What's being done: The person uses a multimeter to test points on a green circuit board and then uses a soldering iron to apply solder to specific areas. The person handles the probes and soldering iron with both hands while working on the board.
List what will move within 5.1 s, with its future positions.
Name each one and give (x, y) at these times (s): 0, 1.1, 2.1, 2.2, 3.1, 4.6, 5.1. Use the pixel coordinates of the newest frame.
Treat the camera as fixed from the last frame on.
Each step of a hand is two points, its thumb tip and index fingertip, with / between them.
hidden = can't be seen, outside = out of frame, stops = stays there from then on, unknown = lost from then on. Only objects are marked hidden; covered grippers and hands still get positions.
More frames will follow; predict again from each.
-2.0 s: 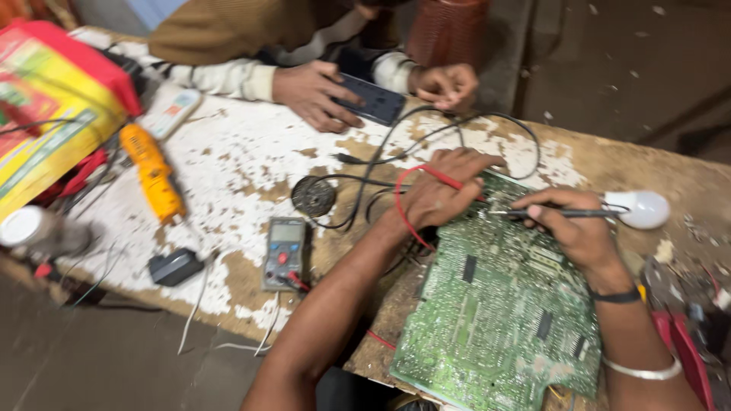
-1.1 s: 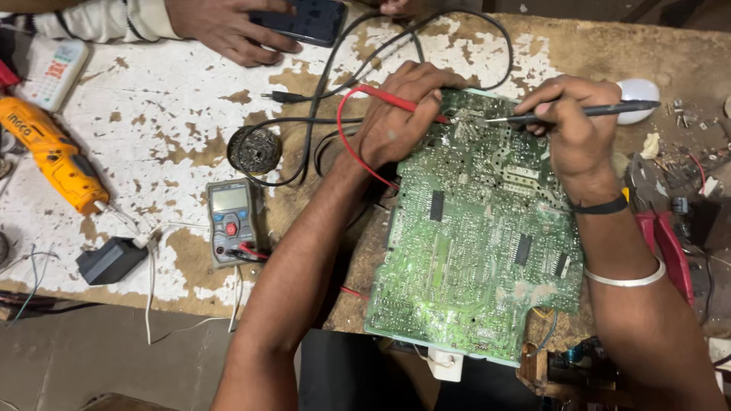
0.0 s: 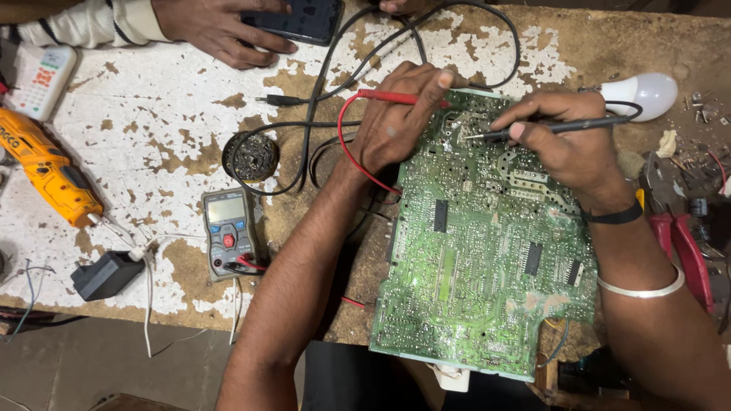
black multimeter probe: (553, 128) (539, 132) (538, 125) (536, 125) (541, 128) (555, 121) (543, 133)
left hand: (443, 75)/(454, 87) (458, 93)/(455, 86) (444, 87)/(453, 79) (440, 87)/(454, 80) (438, 88)/(445, 81) (443, 90)/(454, 88) (444, 91)/(452, 89)
right hand: (512, 128)/(501, 124) (499, 131)/(492, 128) (503, 123)/(495, 114) (498, 119)/(489, 116) (513, 130)/(494, 129) (518, 115)/(501, 116) (487, 140)/(483, 122)

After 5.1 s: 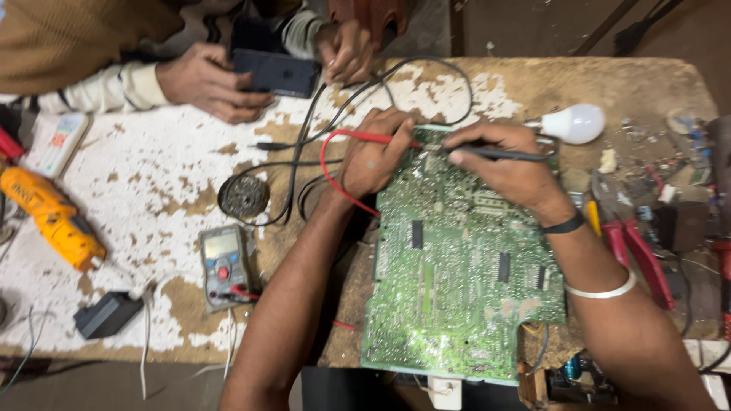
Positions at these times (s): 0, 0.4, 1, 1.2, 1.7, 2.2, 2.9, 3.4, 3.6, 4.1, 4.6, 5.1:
black multimeter probe: (497, 153) (492, 159) (489, 162) (487, 165) stops
left hand: (411, 123)/(419, 123) (413, 125)/(423, 124) (415, 127)/(420, 126) (411, 133)/(418, 126) (406, 120)/(415, 127) (397, 115)/(420, 125) (402, 133)/(419, 125) stops
right hand: (451, 162)/(447, 147) (456, 166)/(451, 157) (450, 173)/(446, 161) (448, 175)/(444, 164) (446, 172)/(442, 161) (447, 171)/(443, 161) (445, 173)/(441, 162) (443, 176)/(439, 165) (441, 174)/(440, 165) (448, 168)/(448, 167) (449, 164)/(449, 163) (448, 171)/(447, 166)

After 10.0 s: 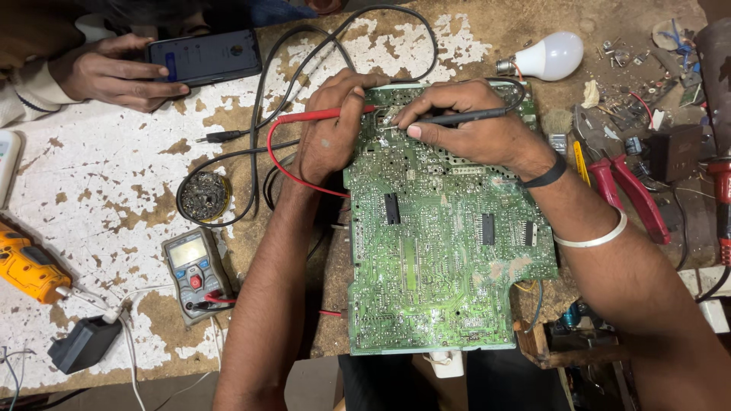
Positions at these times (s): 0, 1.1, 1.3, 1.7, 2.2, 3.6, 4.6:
red multimeter probe: (322, 114) (321, 117) (321, 115) (320, 117) (319, 116) (357, 148) (354, 151)
black multimeter probe: (452, 119) (449, 121) (445, 119) (446, 121) (445, 120) (454, 96) (461, 82)
left hand: (356, 90)/(380, 81) (355, 92)/(375, 83) (355, 91)/(377, 83) (355, 93)/(377, 84) (354, 92)/(376, 85) (402, 117)/(399, 108) (405, 122)/(402, 109)
right hand: (412, 135)/(406, 124) (408, 137)/(401, 127) (409, 137)/(401, 125) (409, 137)/(401, 126) (407, 138)/(400, 125) (418, 113)/(422, 95) (420, 106)/(427, 101)

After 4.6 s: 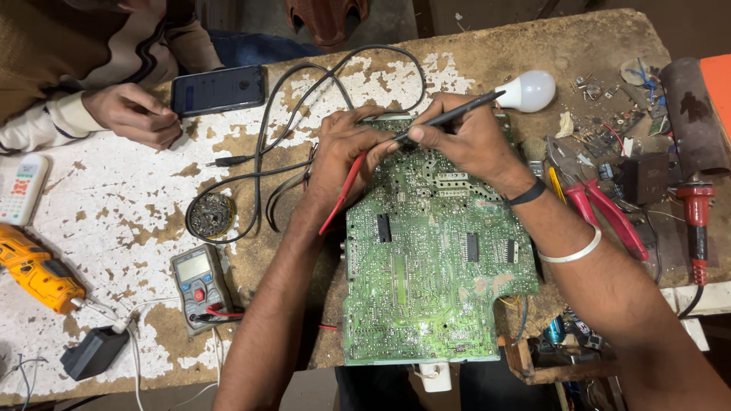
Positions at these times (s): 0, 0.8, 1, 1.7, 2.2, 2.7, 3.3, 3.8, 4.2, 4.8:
red multimeter probe: (353, 175) (359, 159) (361, 148) (349, 146) (352, 147) (333, 140) (333, 153) (343, 153) stops
black multimeter probe: (449, 115) (441, 161) (453, 150) (447, 148) (450, 144) (461, 133) (457, 144) stops
left hand: (399, 149)/(397, 138) (405, 163)/(394, 123) (395, 156)/(387, 136) (391, 149)/(382, 152) (387, 149)/(383, 143) (365, 123)/(359, 123) (365, 140)/(359, 149) (373, 144)/(365, 149) stops
right hand: (413, 136)/(420, 132) (401, 162)/(403, 150) (403, 154)/(408, 144) (411, 152)/(404, 158) (415, 143)/(410, 162) (428, 126)/(416, 111) (423, 140)/(415, 140) (423, 136)/(414, 130) stops

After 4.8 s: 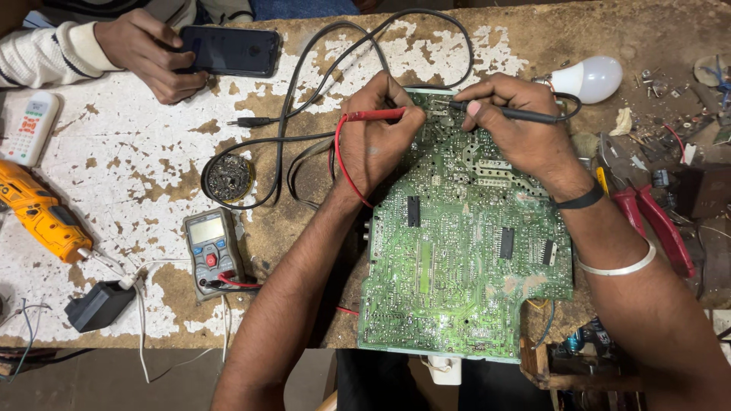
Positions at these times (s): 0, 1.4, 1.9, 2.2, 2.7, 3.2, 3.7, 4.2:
red multimeter probe: (380, 114) (370, 114) (363, 114) (361, 114) (361, 118) (361, 122) (362, 134) (379, 129)
left hand: (415, 111)/(404, 112) (407, 108)/(400, 111) (404, 108)/(397, 107) (402, 108)/(397, 109) (401, 112)/(403, 116) (399, 122)/(400, 122) (405, 131)/(407, 126) (416, 134)/(415, 129)
right hand: (470, 104)/(459, 99) (468, 109)/(457, 105) (467, 110)/(454, 104) (466, 116)/(457, 105) (467, 121)/(456, 126) (464, 125)/(457, 129) (463, 125)/(457, 130) (464, 119)/(454, 123)

